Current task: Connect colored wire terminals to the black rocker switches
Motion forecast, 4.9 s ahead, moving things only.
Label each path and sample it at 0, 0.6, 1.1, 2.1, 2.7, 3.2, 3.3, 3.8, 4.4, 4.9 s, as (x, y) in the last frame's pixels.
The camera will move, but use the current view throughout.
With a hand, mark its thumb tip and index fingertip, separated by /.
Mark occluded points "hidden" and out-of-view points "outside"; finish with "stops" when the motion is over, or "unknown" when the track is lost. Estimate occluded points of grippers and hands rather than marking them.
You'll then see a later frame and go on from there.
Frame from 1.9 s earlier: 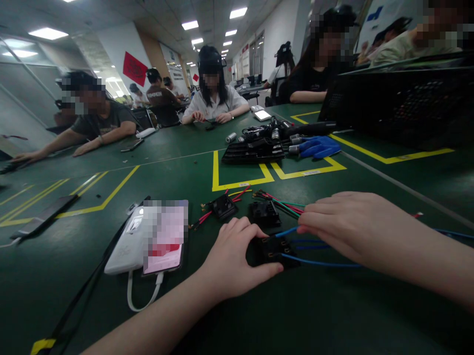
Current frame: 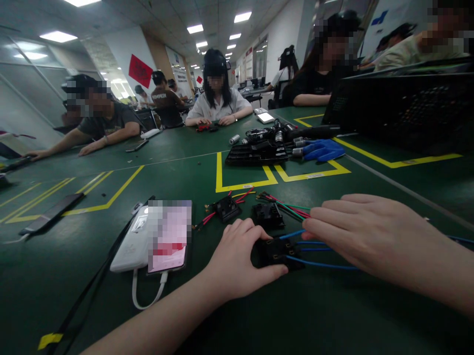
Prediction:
short blue wire: (313, 229) (313, 226) (315, 235) (315, 226) (316, 227) (315, 226) (317, 234) (317, 209) (314, 225) (310, 236)
left hand: (282, 272)/(267, 250) (281, 271)/(267, 252) (281, 269)/(267, 250) (279, 270)/(267, 251) (279, 270)/(266, 252) (279, 271)/(266, 251) (281, 270)/(267, 251) (279, 271)/(267, 250) (281, 282)/(268, 254) (281, 283)/(268, 254)
right hand: (318, 222)/(310, 238) (313, 221)/(310, 238) (305, 228)/(316, 245) (312, 221)/(311, 236) (302, 225)/(315, 240) (301, 224)/(324, 241) (301, 230)/(322, 246) (304, 205)/(317, 221) (302, 221)/(302, 230) (300, 239)/(310, 250)

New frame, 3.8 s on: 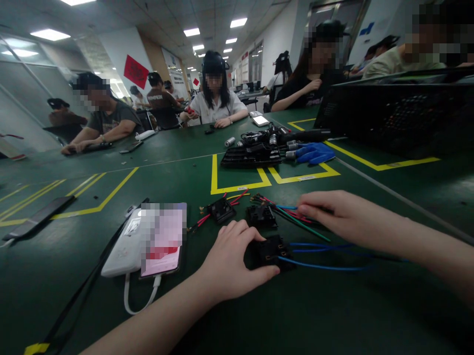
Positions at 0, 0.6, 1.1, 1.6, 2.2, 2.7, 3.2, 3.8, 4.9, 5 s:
short blue wire: (308, 210) (306, 226) (302, 237) stops
short blue wire: (322, 267) (322, 267) (322, 267) (323, 278) (316, 279) (317, 278) (320, 281) (320, 269) (322, 276) (322, 277)
left hand: (272, 272)/(260, 251) (273, 282)/(261, 255) (274, 283)/(261, 255) (276, 284)/(261, 255) (279, 285)/(263, 253) (280, 280)/(265, 252) (283, 281)/(265, 253) (281, 281)/(265, 254) (287, 284)/(266, 254) (286, 283)/(266, 254)
right hand: (296, 207)/(308, 222) (294, 222)/(295, 231) (291, 240)/(301, 251) (306, 260)/(311, 270) (341, 292)/(303, 277) (335, 281)/(306, 284) (351, 297)/(308, 283) (352, 285)/(303, 271) (347, 278)/(308, 276) (344, 276)/(310, 279)

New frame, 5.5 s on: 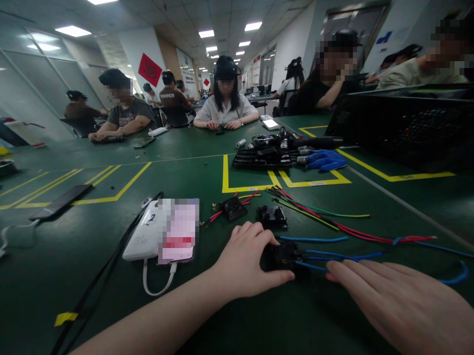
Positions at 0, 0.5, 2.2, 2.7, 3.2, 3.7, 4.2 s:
black rocker switch: (284, 256) (285, 257) (282, 267) stops
short blue wire: (335, 272) (372, 254) (318, 256) stops
long looped blue wire: (367, 257) (367, 257) (380, 247) (382, 257) (383, 270) (385, 285) (388, 287)
left hand: (294, 281)/(276, 252) (293, 282)/(276, 251) (286, 292)/(274, 259) (282, 291)/(274, 259) (292, 289)/(278, 257) stops
right hand: (371, 285)/(326, 277) (364, 264)/(339, 256) (350, 310)/(346, 306) unknown

